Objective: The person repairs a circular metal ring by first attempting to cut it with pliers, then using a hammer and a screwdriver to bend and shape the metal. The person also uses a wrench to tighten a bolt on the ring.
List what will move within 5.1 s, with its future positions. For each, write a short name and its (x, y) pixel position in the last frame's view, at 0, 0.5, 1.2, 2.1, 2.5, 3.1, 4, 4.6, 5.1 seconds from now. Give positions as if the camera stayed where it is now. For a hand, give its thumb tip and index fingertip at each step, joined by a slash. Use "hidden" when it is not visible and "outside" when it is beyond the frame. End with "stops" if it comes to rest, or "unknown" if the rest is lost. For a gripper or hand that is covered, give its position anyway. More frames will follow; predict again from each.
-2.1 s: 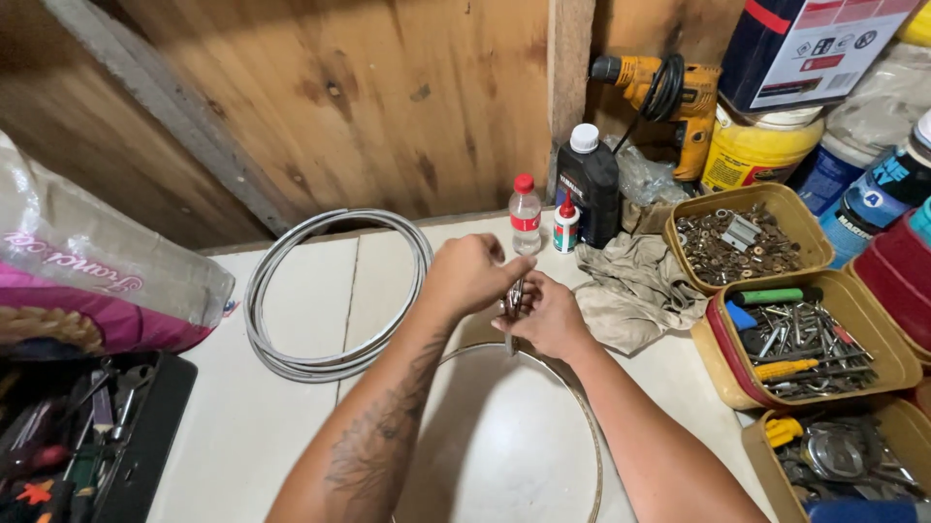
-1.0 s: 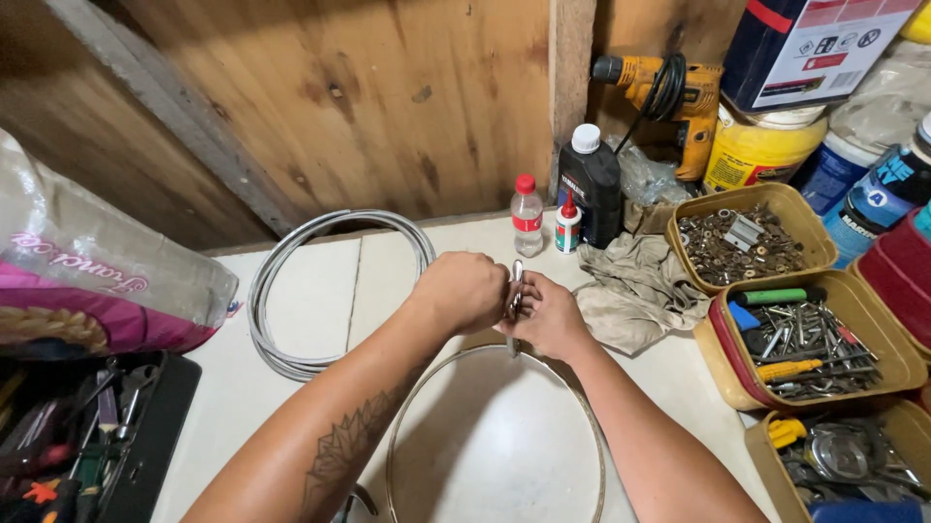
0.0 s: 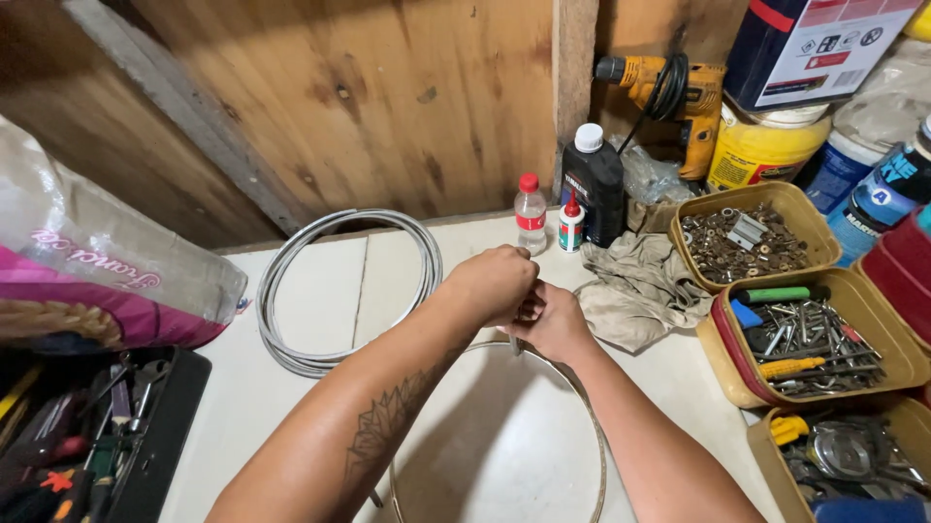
thin metal ring: (498, 446) (498, 446) (498, 446) (498, 446) (488, 442) (507, 446) (502, 444) (499, 451) (496, 470)
steel locking pliers: (524, 311) (507, 319) (430, 442) stops
stubby red-handled screwdriver: hidden hidden (634, 463) (622, 512) outside (589, 491) outside outside outside
left hand: (506, 300)/(518, 289) (495, 325)/(508, 262) outside outside outside outside outside outside outside
right hand: (503, 329)/(515, 299) (497, 336)/(515, 280) (628, 422)/(623, 392) outside/(631, 482) outside/(557, 506) (587, 506)/(593, 467) outside/(572, 511) outside outside/(559, 508)

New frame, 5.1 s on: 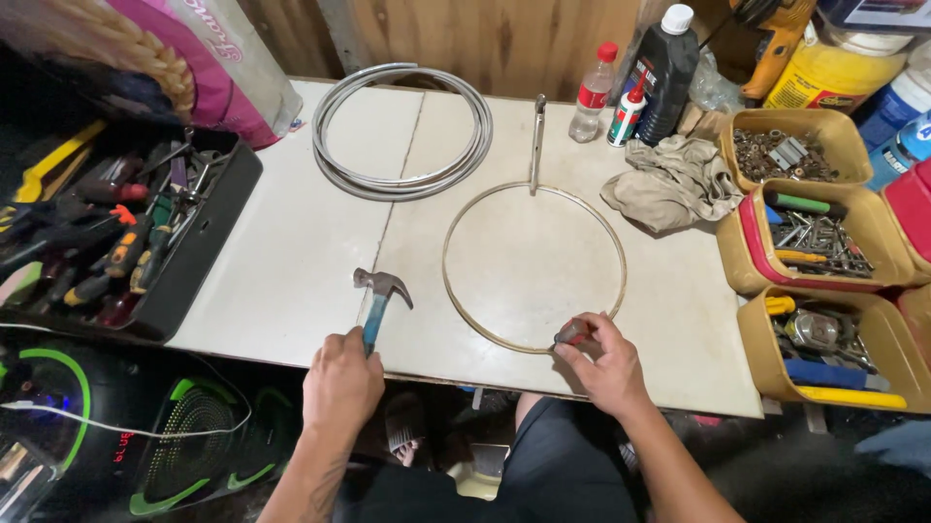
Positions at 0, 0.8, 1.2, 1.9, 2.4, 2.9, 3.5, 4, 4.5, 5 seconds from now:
blue-handled claw hammer: (370, 334) (532, 347) (535, 354) (538, 348) (493, 337) (468, 356) (480, 357) stops
left hand: (374, 360)/(356, 332) (523, 386)/(520, 344) (524, 397)/(524, 351) (525, 394)/(526, 351) (483, 381)/(484, 342) (462, 388)/(461, 358) (465, 408)/(475, 361) stops
right hand: (559, 347)/(572, 326) (551, 353)/(554, 341) (551, 352)/(558, 346) (550, 356)/(555, 348) (549, 358)/(550, 344) (559, 350)/(565, 331) (566, 344)/(567, 334) (587, 340)/(589, 328) stops

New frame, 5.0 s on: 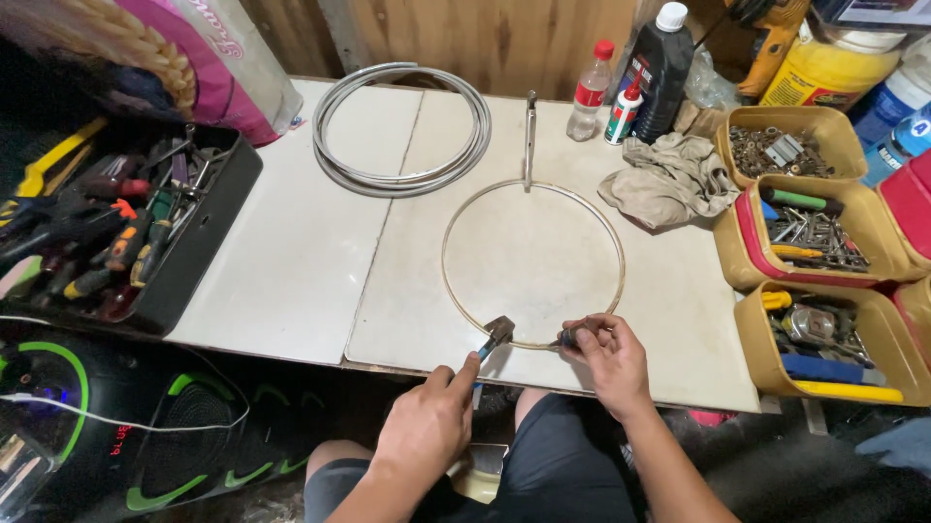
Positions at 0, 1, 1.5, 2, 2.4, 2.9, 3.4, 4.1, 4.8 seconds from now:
blue-handled claw hammer: (482, 356) (482, 356) (483, 356) (526, 334) (562, 335) (555, 341) (542, 357) (465, 348) (467, 351)
left hand: (468, 403)/(473, 356) (469, 401)/(473, 357) (472, 403)/(475, 357) (501, 386)/(514, 337) (524, 390)/(541, 340) (522, 397)/(534, 350) (513, 396)/(527, 345) (450, 391)/(456, 349) (452, 397)/(459, 352)
right hand: (580, 335)/(585, 324) (579, 338)/(585, 325) (551, 352)/(557, 330) (550, 354)/(556, 331) (551, 351)/(555, 336) (548, 353)/(550, 336) (547, 354)/(548, 326) (589, 327)/(578, 333) (571, 341)/(587, 309)

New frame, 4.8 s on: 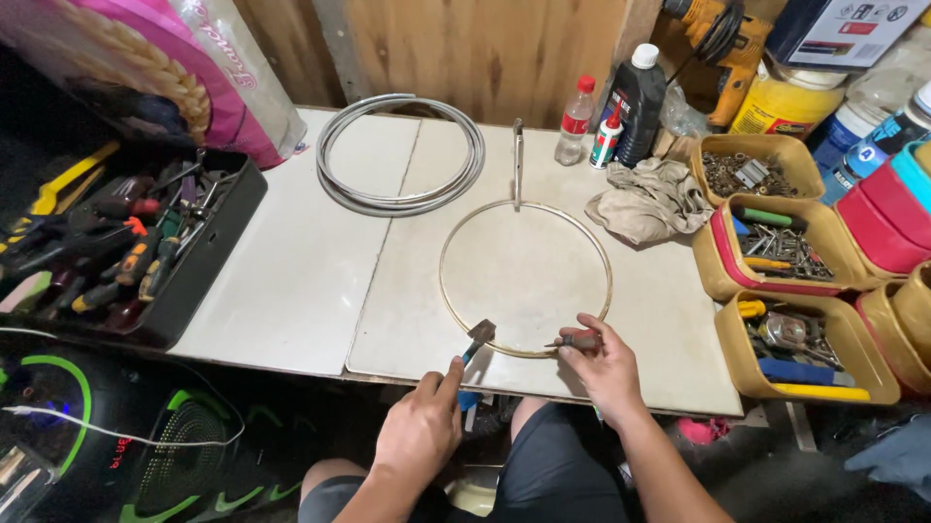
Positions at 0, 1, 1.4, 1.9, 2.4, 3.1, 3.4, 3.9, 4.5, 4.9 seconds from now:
blue-handled claw hammer: (465, 359) (467, 359) (469, 359) (470, 345) (530, 346) (538, 323) (525, 348) (476, 350) (455, 360) (458, 356)
stubby red-handled screwdriver: (576, 341) (570, 345) (562, 340) (551, 341) (551, 345) (546, 344) (545, 344) (541, 342) (540, 331) (562, 330)
left hand: (451, 404)/(458, 360) (453, 405)/(458, 360) (454, 406)/(460, 362) (456, 383)/(463, 343) (503, 401)/(518, 344) (517, 377)/(526, 330) (501, 401)/(516, 351) (466, 391)/(471, 346) (442, 403)/(447, 361) (442, 402)/(447, 362)
right hand: (564, 349)/(578, 319) (557, 356)/(567, 322) (550, 355)/(558, 329) (546, 357)/(544, 346) (541, 358)/(539, 346) (541, 357)/(538, 341) (538, 359)/(536, 348) (536, 356)/(535, 338) (533, 334)/(535, 321) (558, 342)/(562, 320)

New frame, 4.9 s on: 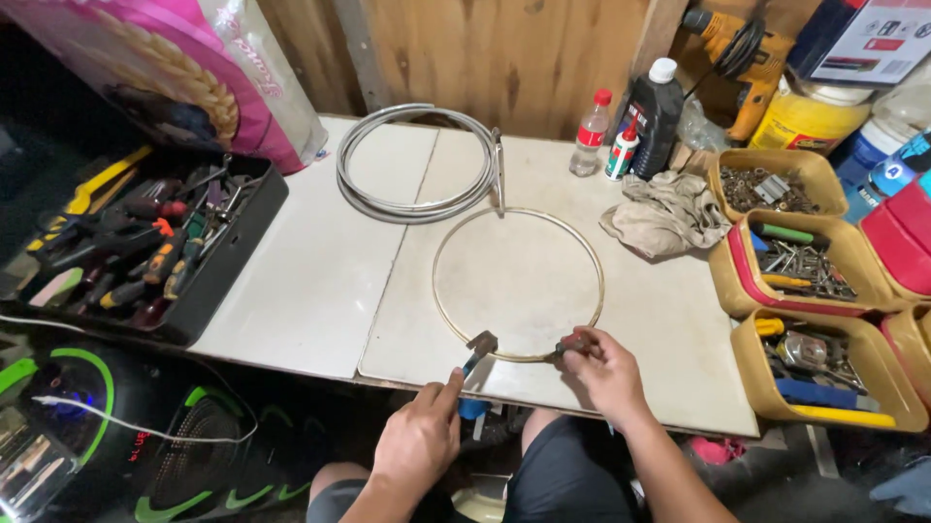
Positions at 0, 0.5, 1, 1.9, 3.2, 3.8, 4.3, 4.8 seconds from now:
blue-handled claw hammer: (468, 366) (471, 366) (469, 367) (470, 368) (517, 347) (522, 342) (513, 367) (466, 372)
stubby red-handled screwdriver: (573, 344) (575, 340) (568, 339) (557, 341) (542, 350) (540, 354) (539, 355) (539, 347)
left hand: (451, 412)/(457, 372) (452, 414)/(459, 371) (451, 411)/(459, 370) (453, 411)/(460, 370) (496, 393)/(505, 345) (497, 394)/(509, 347) (494, 413)/(504, 367) (452, 415)/(456, 372)
right hand: (569, 356)/(573, 334) (570, 352)/(578, 328) (564, 350)/(573, 327) (549, 358)/(554, 335) (530, 366)/(531, 349) (531, 366)/(532, 348) (527, 369)/(527, 353) (523, 359)/(529, 341)

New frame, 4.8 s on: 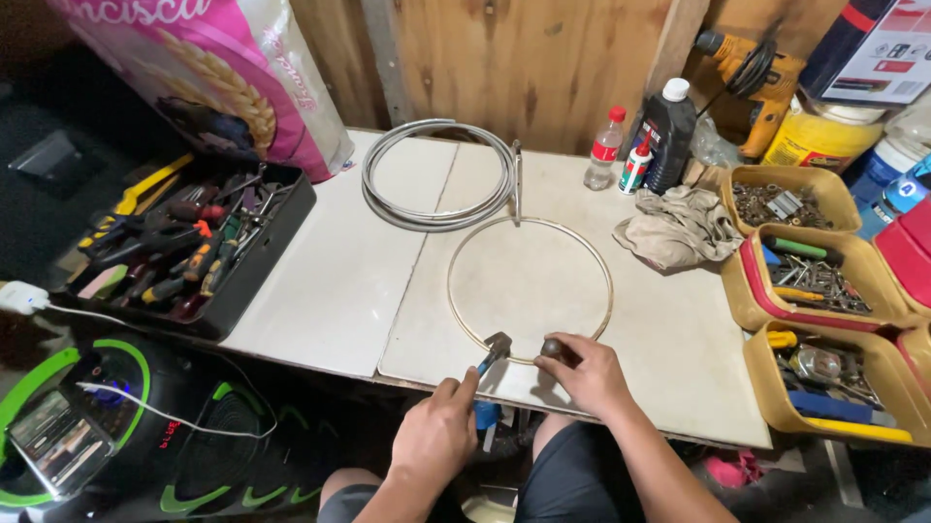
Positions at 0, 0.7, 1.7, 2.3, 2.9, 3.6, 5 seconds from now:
blue-handled claw hammer: (482, 369) (484, 365) (483, 367) (483, 366) (498, 341) (526, 357) (486, 364)
stubby red-handled screwdriver: (553, 349) (571, 353) (567, 351) (562, 347) (553, 349) (549, 357) (583, 345)
left hand: (467, 411)/(472, 369) (468, 409)/(472, 365) (468, 410)/(472, 365) (469, 409)/(473, 365) (481, 384)/(490, 340) (507, 409)/(518, 353) (472, 406)/(476, 362)
right hand: (538, 359)/(544, 342) (577, 351)/(576, 342) (567, 351)/(574, 341) (556, 359)/(560, 342) (539, 364)/(546, 357) (537, 367)/(544, 360) (593, 340)/(587, 342)

